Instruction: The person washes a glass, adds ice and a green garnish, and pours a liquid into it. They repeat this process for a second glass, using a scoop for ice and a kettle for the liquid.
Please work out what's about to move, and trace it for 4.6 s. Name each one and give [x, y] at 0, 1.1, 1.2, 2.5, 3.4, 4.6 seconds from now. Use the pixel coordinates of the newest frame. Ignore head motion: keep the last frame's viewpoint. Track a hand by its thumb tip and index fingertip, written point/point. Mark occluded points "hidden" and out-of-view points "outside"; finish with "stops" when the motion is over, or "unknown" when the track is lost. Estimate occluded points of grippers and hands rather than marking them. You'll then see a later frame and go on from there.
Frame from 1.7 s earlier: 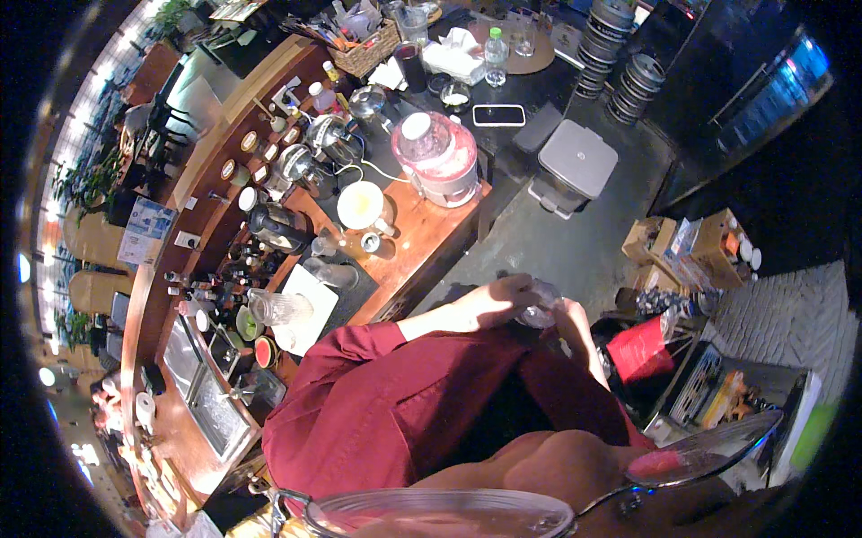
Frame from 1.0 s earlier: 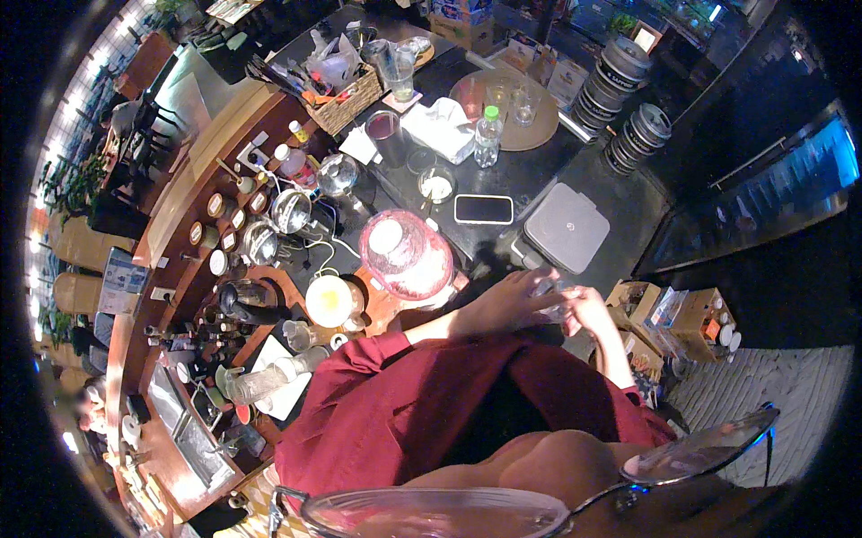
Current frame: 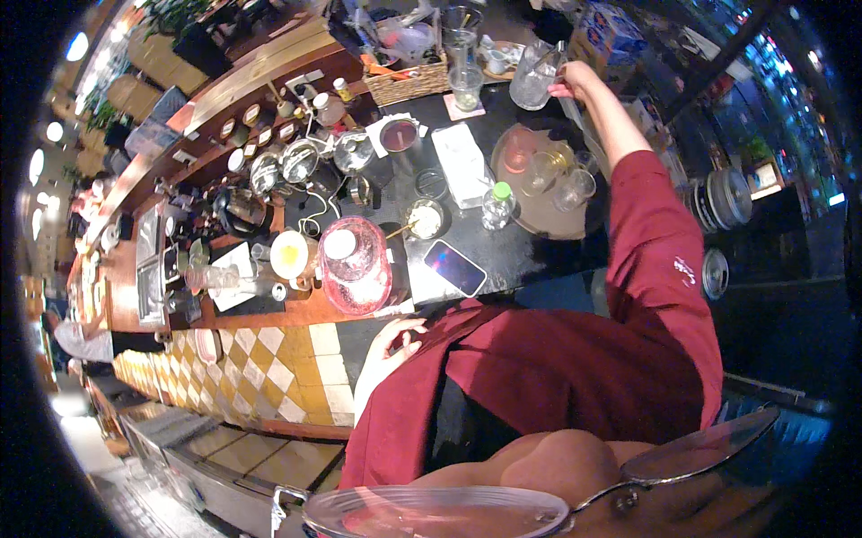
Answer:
clear glass pitcher: [533, 78] [509, 91] [509, 91] hidden hidden hidden
left hand: [420, 346]/[421, 324] [419, 329]/[413, 335] [420, 327]/[413, 334] [415, 420]/[416, 422] [331, 425]/[338, 427] [247, 446]/[254, 448]
right hand: [555, 67]/[549, 72] [546, 215]/[543, 193] [548, 265]/[548, 241] [274, 495]/[273, 515] [151, 415]/[141, 411] [91, 394]/[80, 387]

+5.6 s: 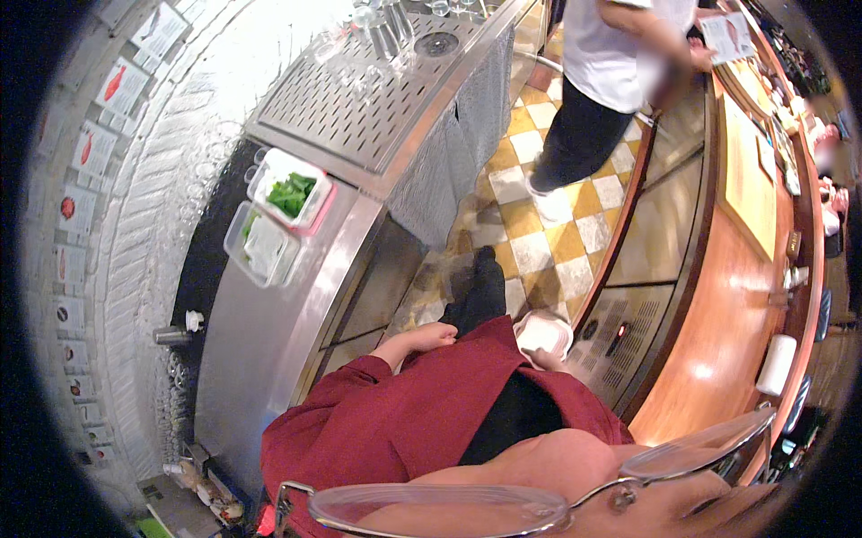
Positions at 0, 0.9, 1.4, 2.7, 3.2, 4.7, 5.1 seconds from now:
wave-patterned curtain: [461, 148] [461, 148] [439, 116] [466, 94] [439, 81] hidden hidden
left hand: [455, 342]/[446, 339] [485, 201]/[467, 181] [498, 175]/[498, 161] [461, 167]/[450, 163] [442, 186]/[431, 170] [457, 194]/[455, 182] [422, 159]/[402, 149]
right hand: [522, 343]/[533, 341] [503, 224]/[502, 227] [492, 163]/[493, 163] [514, 131]/[513, 131] [500, 119]/[501, 117] [488, 126]/[483, 126] [488, 128]/[483, 129]

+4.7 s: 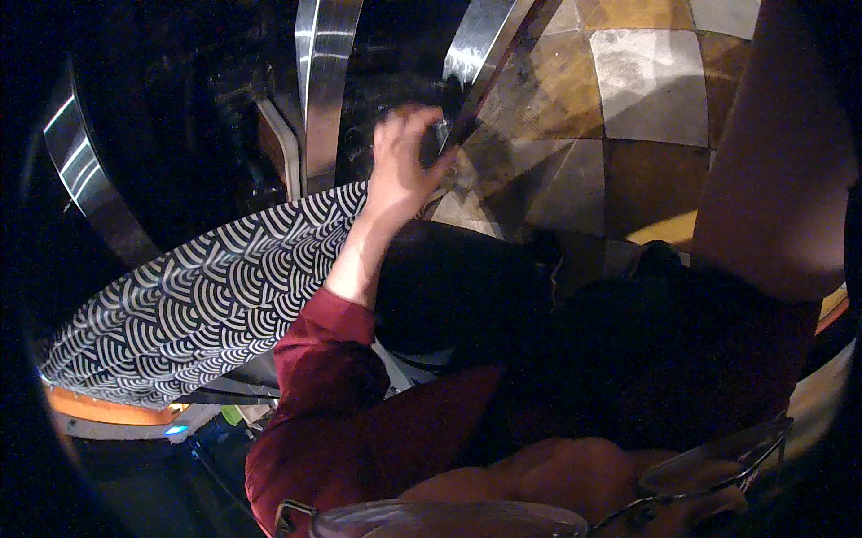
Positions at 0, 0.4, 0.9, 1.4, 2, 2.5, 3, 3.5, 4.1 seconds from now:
wave-patterned curtain: hidden hidden hidden hidden hidden hidden [276, 15] outside hidden
small clear drinking glass: hidden hidden hidden [392, 46] [417, 53] [429, 48] [447, 304] [505, 397] [222, 501]
left hand: [451, 151]/[441, 115] [388, 30]/[330, 27] [383, 31]/[343, 20] [416, 56]/[373, 31] [460, 52]/[380, 51] [453, 32]/[420, 48] [426, 290]/[436, 262] [434, 408]/[542, 409] [218, 491]/[234, 511]
right hand: outside outside outside outside outside outside [434, 20]/outside [610, 186]/[614, 112] outside/[752, 491]

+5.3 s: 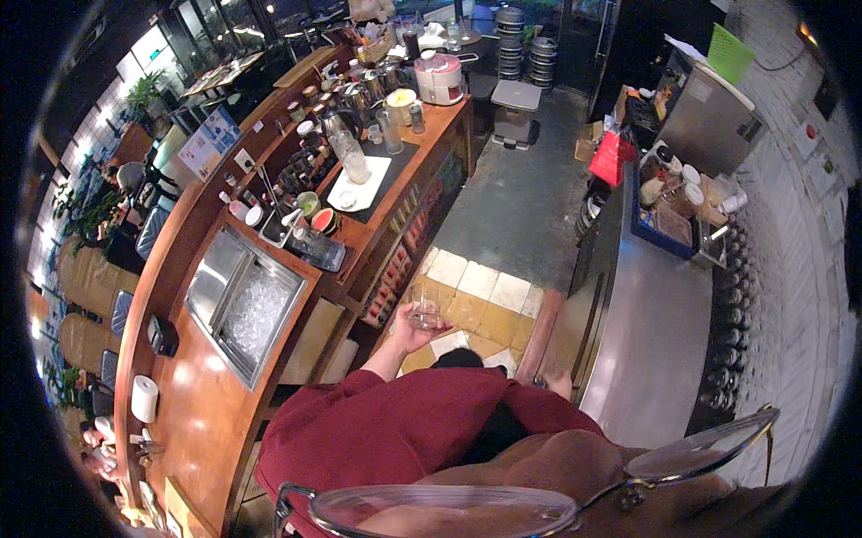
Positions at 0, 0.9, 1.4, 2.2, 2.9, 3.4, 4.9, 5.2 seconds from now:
small clear drinking glass: [426, 309] [485, 109] [522, 78] [485, 45] [474, 47] stops
small clear drinking glass: [545, 381] [599, 222] [587, 152] [507, 40] [487, 38] stops
left hand: [412, 303]/[432, 308] [474, 124]/[488, 129] [516, 97]/[522, 100] [490, 58]/[481, 61] [482, 62]/[465, 60] [474, 63]/[457, 62] [575, 199]/[576, 202] [564, 205]/[564, 206]
right hand: [540, 372]/[555, 367] [588, 229]/[595, 238] [584, 159]/[591, 164] [507, 60]/[507, 55] [487, 61]/[483, 52] [479, 59]/[474, 48] [494, 116]/[491, 119] [454, 114]/[447, 116]

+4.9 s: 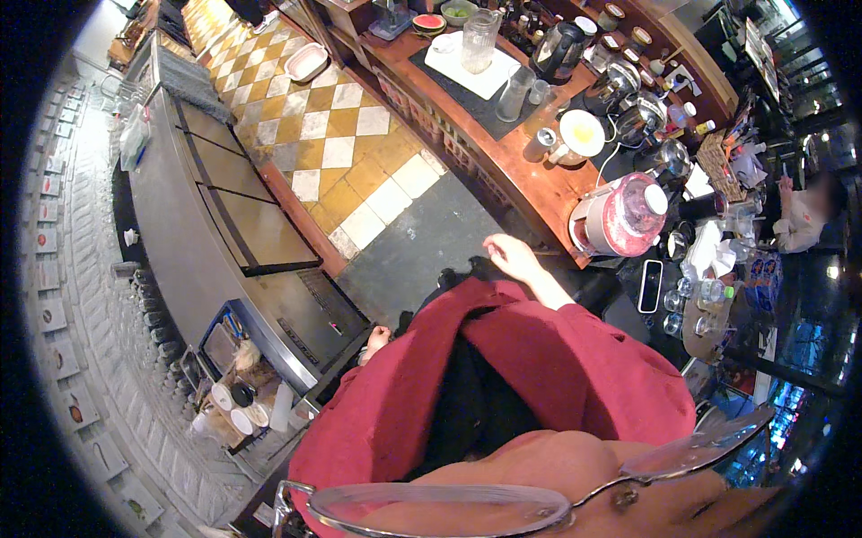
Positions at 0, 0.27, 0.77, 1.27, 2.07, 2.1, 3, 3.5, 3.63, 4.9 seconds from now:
tall frosted cup: [515, 94] [515, 94] [515, 111] [385, 102] [195, 109] [189, 108] [111, 301] [132, 304] [136, 307] hidden
left hand: [388, 327]/[389, 328] [384, 306]/[385, 307] [369, 180]/[365, 182] [344, 161]/[350, 166] [178, 124]/[190, 125] [171, 127]/[183, 128] [106, 291]/[102, 307] [121, 302]/[118, 320] [122, 306]/[120, 324] [251, 80]/[248, 59]
right hand: [494, 248]/[491, 243] [507, 178]/[508, 165] [523, 97]/[517, 78] [385, 94]/[371, 84] [199, 87]/[196, 76] [191, 88]/[188, 76] [157, 133]/[157, 129] [160, 132]/[161, 130] [159, 131]/[160, 129] [287, 61]/[294, 52]

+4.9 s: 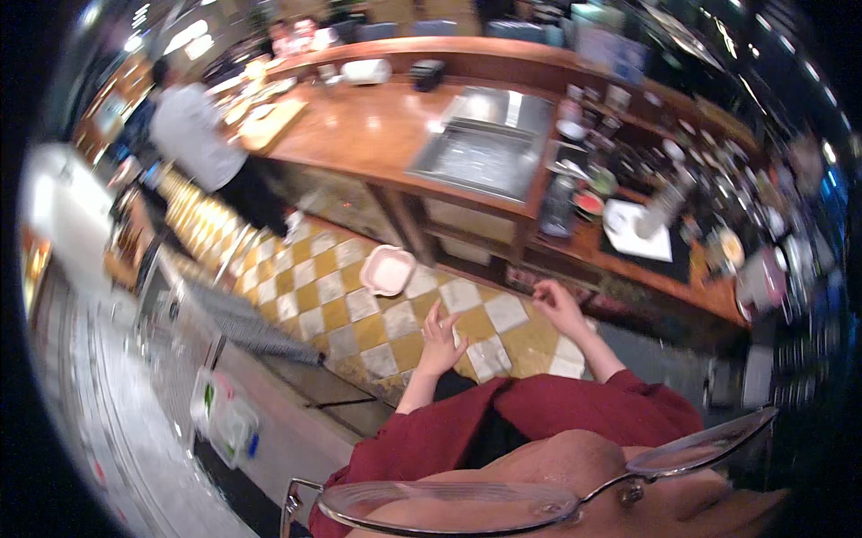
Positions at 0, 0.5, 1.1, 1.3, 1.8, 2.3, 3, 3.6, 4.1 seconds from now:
left hand: [461, 337]/[451, 312] [552, 306]/[564, 280] [596, 230]/[597, 208] [642, 205]/[643, 179] [665, 187]/[665, 175] [647, 192]/[647, 187] stops
right hand: [534, 305]/[536, 291] [630, 347]/[630, 347] [664, 282]/[665, 281] [680, 291]/[682, 290] [750, 308]/[757, 312] [742, 324]/[745, 328] [743, 326]/[744, 333] [739, 325]/[747, 326] [735, 331]/[743, 331]

